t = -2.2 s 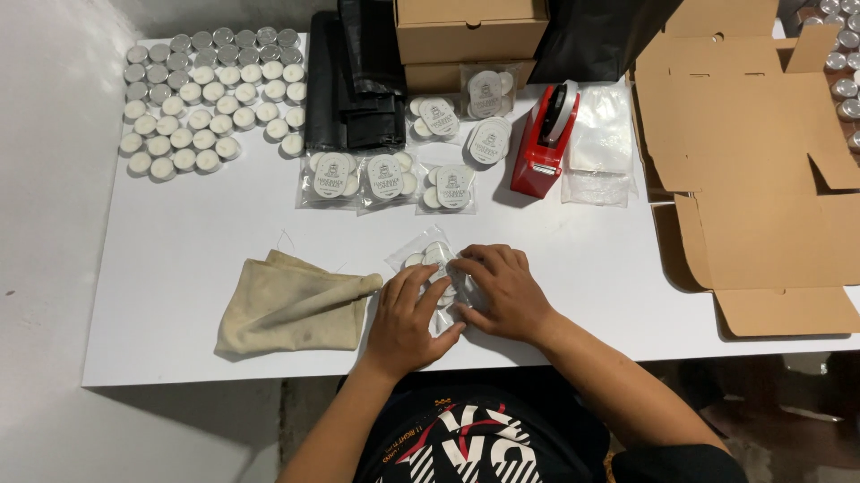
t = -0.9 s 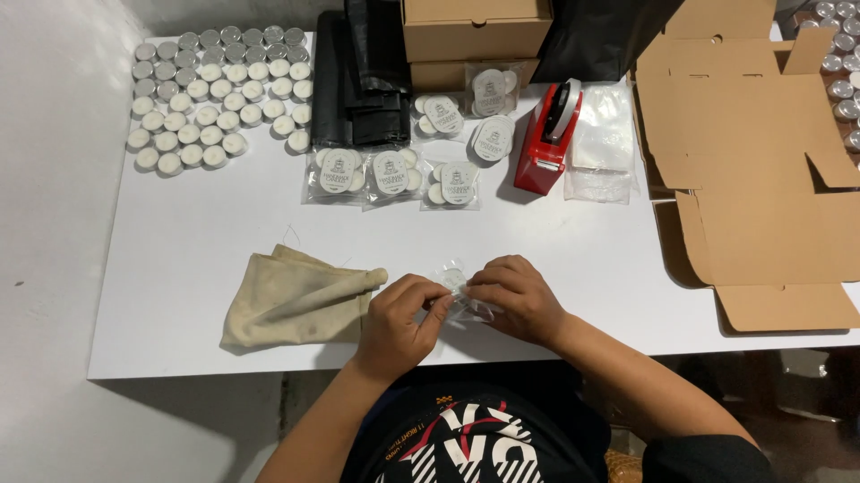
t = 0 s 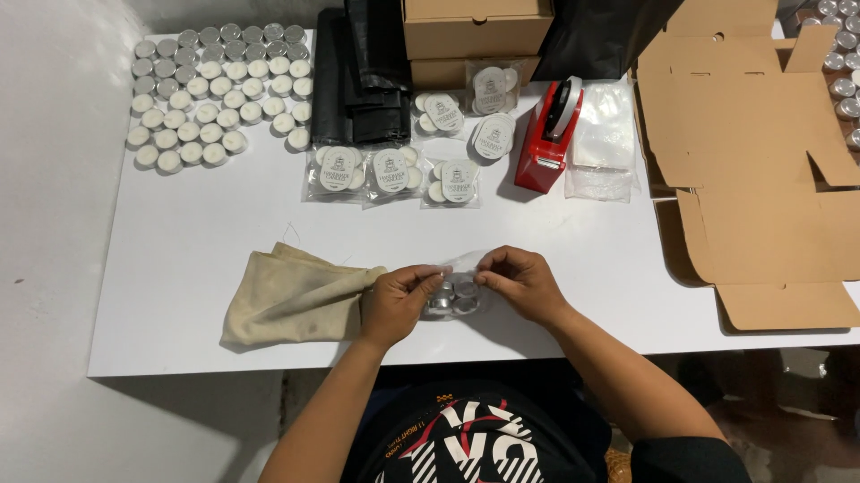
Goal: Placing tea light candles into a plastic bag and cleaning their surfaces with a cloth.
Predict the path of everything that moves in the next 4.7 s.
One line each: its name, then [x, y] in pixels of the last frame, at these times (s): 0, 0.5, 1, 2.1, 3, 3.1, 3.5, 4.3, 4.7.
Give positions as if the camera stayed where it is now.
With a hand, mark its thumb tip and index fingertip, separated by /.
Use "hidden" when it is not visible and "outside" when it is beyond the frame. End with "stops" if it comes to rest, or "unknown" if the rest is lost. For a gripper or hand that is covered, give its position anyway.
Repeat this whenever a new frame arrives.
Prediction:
small piece of clear tape: hidden hidden hidden hidden hidden hidden [555, 153] [525, 199] [474, 283]
left hand: [441, 274]/[446, 270] [441, 280]/[444, 272] [424, 289]/[440, 289] [462, 324]/[458, 293] stops
right hand: [474, 277]/[478, 272] [479, 277]/[477, 270] [487, 278]/[478, 282] [492, 266]/[487, 274] [563, 154]/[556, 154] [552, 151]/[548, 152] [561, 151]/[558, 156] [524, 205]/[529, 204] [475, 292]/[479, 283]

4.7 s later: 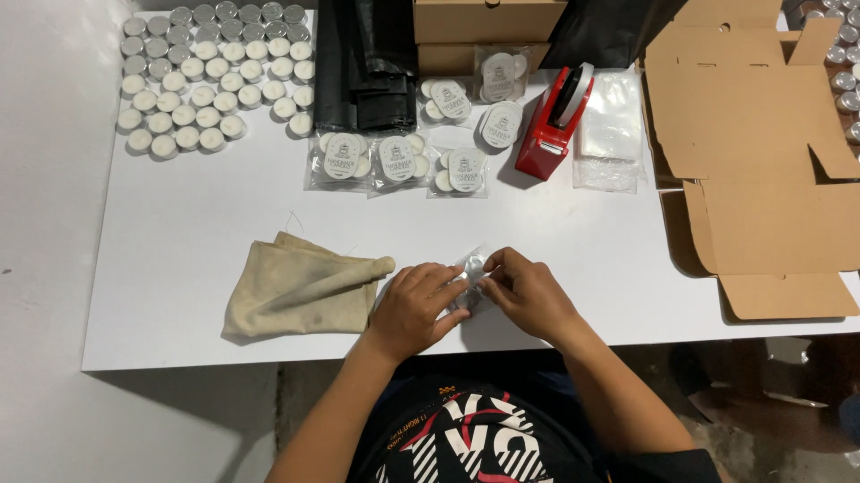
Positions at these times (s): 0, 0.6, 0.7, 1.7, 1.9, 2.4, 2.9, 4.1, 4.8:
clear plastic bag of tea lights with label: [469, 279] [468, 279] [468, 281] [455, 280] [473, 275] [466, 275] [460, 279] [454, 290] [451, 286]
left hand: [470, 312]/[465, 284] [467, 309]/[465, 281] [468, 309]/[463, 282] [440, 304]/[450, 269] [441, 295]/[447, 261] [449, 266]/[457, 272] [473, 298]/[461, 282] [471, 306]/[442, 269] [434, 274]/[435, 252]
right hand: [482, 282]/[486, 273] [478, 276]/[483, 263] [479, 277]/[482, 264] [465, 304]/[452, 276] [491, 288]/[468, 268] [485, 279]/[490, 243] [472, 284]/[470, 268] [462, 303]/[462, 288] [470, 284]/[459, 274]

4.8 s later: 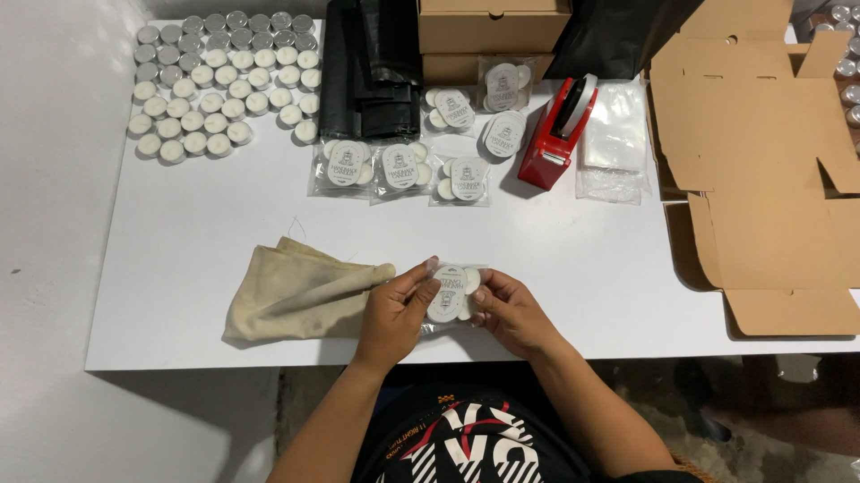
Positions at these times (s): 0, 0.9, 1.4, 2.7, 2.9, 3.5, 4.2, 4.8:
clear plastic bag of tea lights with label: [451, 293] [462, 272] [475, 216] [462, 181] stops
left hand: [435, 280]/[436, 258] [434, 281]/[440, 280] [436, 293]/[436, 279] [554, 324]/[555, 312] [555, 320]/[556, 307] [552, 307]/[553, 297] [544, 295]/[551, 285] [543, 286]/[551, 278]
right hand: [471, 291]/[460, 280] [479, 282]/[475, 258] [491, 220]/[489, 201] [359, 427]/[361, 418] [371, 428]/[388, 416] [376, 417]/[384, 411] [371, 424]/[371, 416] [372, 438]/[381, 425]

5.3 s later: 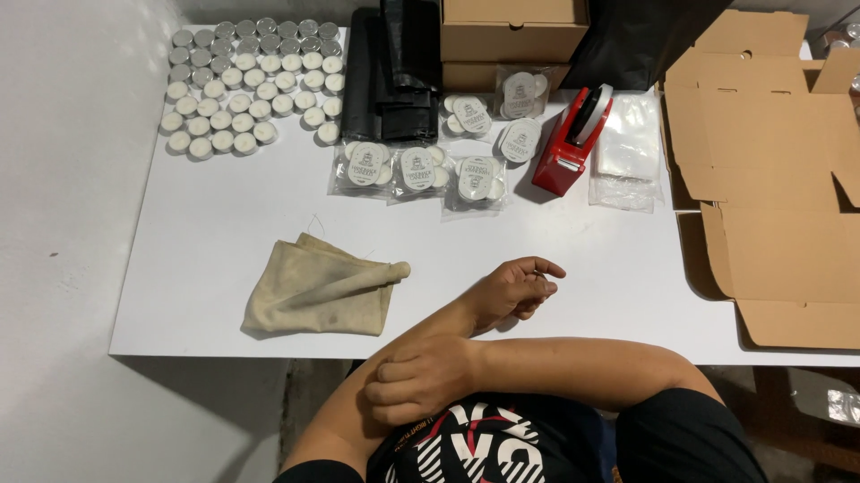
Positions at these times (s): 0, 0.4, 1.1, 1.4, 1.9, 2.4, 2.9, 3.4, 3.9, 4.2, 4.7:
left hand: [555, 289]/[563, 281] [515, 303]/[517, 297] [492, 352]/[477, 342] [497, 357]/[489, 333] [497, 352]/[478, 343] [496, 348]/[492, 326] [492, 350]/[503, 319] [491, 351]/[492, 339] [494, 348]/[486, 340] [490, 349]/[488, 341] [480, 324]/[443, 330]
right hand: [376, 412]/[375, 407] [443, 406]/[446, 385] [517, 378]/[501, 372] [523, 383]/[459, 379] [527, 382]/[461, 381] [530, 377]/[463, 377] [524, 378]/[467, 373] [521, 380]/[472, 372] [523, 372]/[483, 364] [520, 378]/[486, 368] [496, 361]/[449, 325]

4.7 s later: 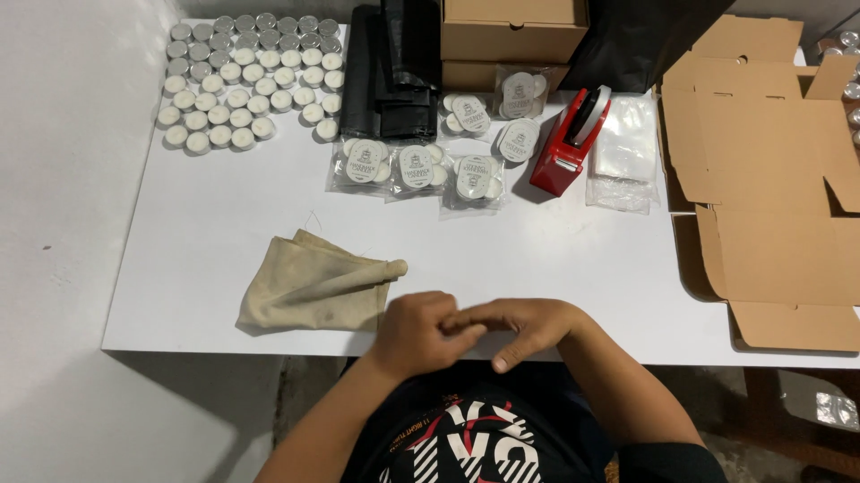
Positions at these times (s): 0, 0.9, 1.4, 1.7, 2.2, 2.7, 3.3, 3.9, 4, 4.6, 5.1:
beige cleaning cloth: [316, 283] [358, 287] [471, 287] [470, 280] [461, 282] stops
bunch of white tea light candles: [226, 119] [226, 119] [226, 119] [226, 119] [226, 119] [227, 112] [248, 181] [322, 256] stops
left hand: [478, 328]/[441, 333] [313, 264]/[299, 266] [407, 262]/[394, 256] [421, 279]/[403, 238] [361, 221]/[353, 197] [272, 109]/[241, 89] [295, 190]/[272, 160] [379, 290]/[346, 233] [373, 303]/[345, 251] [372, 298]/[356, 281] [381, 305]/[360, 287]
right hand: [494, 365]/[447, 328] [413, 274]/[409, 266] [536, 272]/[546, 229] [518, 287]/[542, 246] [456, 316]/[470, 260] stops

